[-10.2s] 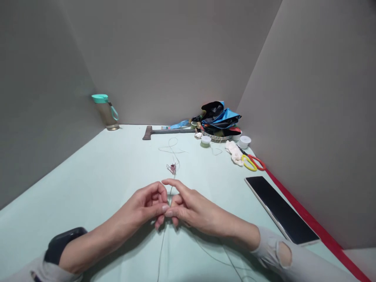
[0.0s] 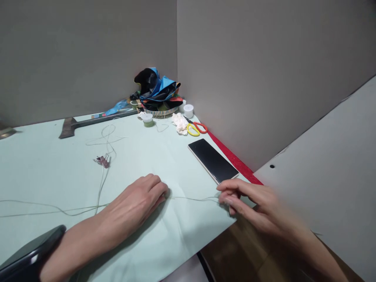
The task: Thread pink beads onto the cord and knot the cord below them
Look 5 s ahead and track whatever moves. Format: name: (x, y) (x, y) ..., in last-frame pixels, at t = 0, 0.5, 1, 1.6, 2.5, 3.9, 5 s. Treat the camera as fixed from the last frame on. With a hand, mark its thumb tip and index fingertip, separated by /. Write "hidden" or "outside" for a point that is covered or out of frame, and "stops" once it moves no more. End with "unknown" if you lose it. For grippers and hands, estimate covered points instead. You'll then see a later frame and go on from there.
folded green cord: (100, 206) (87, 210) (79, 213) (126, 171) (102, 192) (147, 163) (150, 165)
left hand: (160, 193)/(161, 202) (164, 194)/(161, 204) (164, 198)/(162, 205) (47, 190)/(61, 202) outside (83, 175)/(79, 200) (93, 166)/(88, 181)
right hand: (228, 195)/(220, 195) (181, 201)/(180, 202) (171, 194)/(172, 202) (194, 155)/(199, 156) (185, 137)/(177, 136) (100, 177)/(104, 185) (104, 166)/(104, 172)

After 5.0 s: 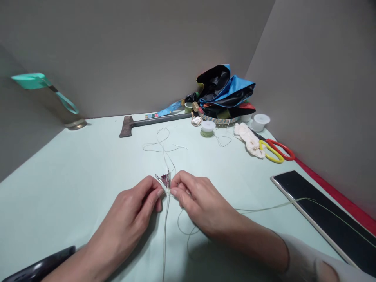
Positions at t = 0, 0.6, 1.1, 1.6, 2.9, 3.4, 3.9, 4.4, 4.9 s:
left hand: (163, 186)/(156, 205) (165, 190)/(162, 202) (162, 191)/(156, 202) (162, 196)/(159, 202) (157, 195)/(153, 204) (157, 198)/(163, 205) (158, 198)/(165, 204) (157, 200)/(169, 202) (162, 199)/(167, 207)
right hand: (173, 188)/(174, 197) (174, 194)/(169, 205) (168, 197)/(167, 209) (168, 200)/(170, 215) (173, 198)/(168, 203) (171, 198)/(167, 204) (171, 198)/(168, 211) (169, 198)/(166, 209) (170, 200)/(166, 202)

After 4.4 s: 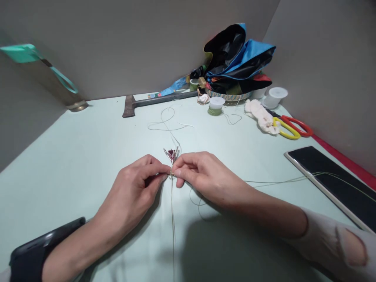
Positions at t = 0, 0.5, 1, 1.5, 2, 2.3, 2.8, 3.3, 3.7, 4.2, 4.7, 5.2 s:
folded green cord: (256, 183) (257, 184) (252, 182) (251, 180) (248, 180) (246, 179) (246, 179) (243, 179) (242, 178) (243, 178) (243, 179) (250, 182)
left hand: (164, 173)/(176, 176) (169, 173)/(174, 180) (166, 173)/(172, 178) (163, 171)/(171, 175) (165, 170)/(172, 176) (168, 171)/(170, 176) (172, 173)/(175, 175) (167, 169)/(168, 176) (162, 168)/(166, 173) (164, 169)/(163, 175) (163, 162)/(163, 168) (165, 174)/(178, 176)
right hand: (176, 172)/(174, 182) (177, 173)/(174, 175) (179, 170)/(181, 176) (178, 171)/(175, 176) (175, 172)/(170, 176) (173, 172)/(170, 174) (175, 171)/(173, 172) (175, 173)/(174, 176) (175, 174)/(172, 174) (174, 174)/(171, 176) (175, 175)/(172, 174) (175, 172)/(172, 173)

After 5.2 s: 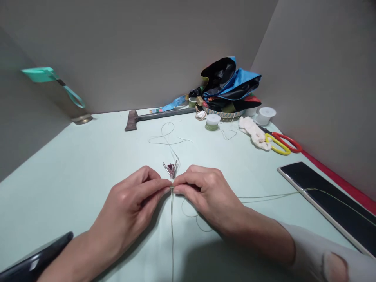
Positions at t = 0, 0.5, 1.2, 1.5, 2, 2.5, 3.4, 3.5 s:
folded green cord: (247, 197) (253, 198) (247, 195) (246, 193) (248, 195) (246, 194) (239, 193) (239, 193)
left hand: (165, 188)/(177, 190) (164, 185)/(167, 198) (158, 184)/(153, 188) (163, 183)/(161, 189) (161, 181)/(161, 188) (167, 187)/(167, 194) (172, 187)/(170, 194) (173, 188)/(170, 195)
right hand: (174, 186)/(171, 187) (175, 188)/(170, 190) (178, 186)/(174, 189) (177, 187)/(170, 194) (176, 188)/(164, 191) (175, 189)/(163, 192) (175, 188)/(165, 191) (175, 188)/(166, 191)

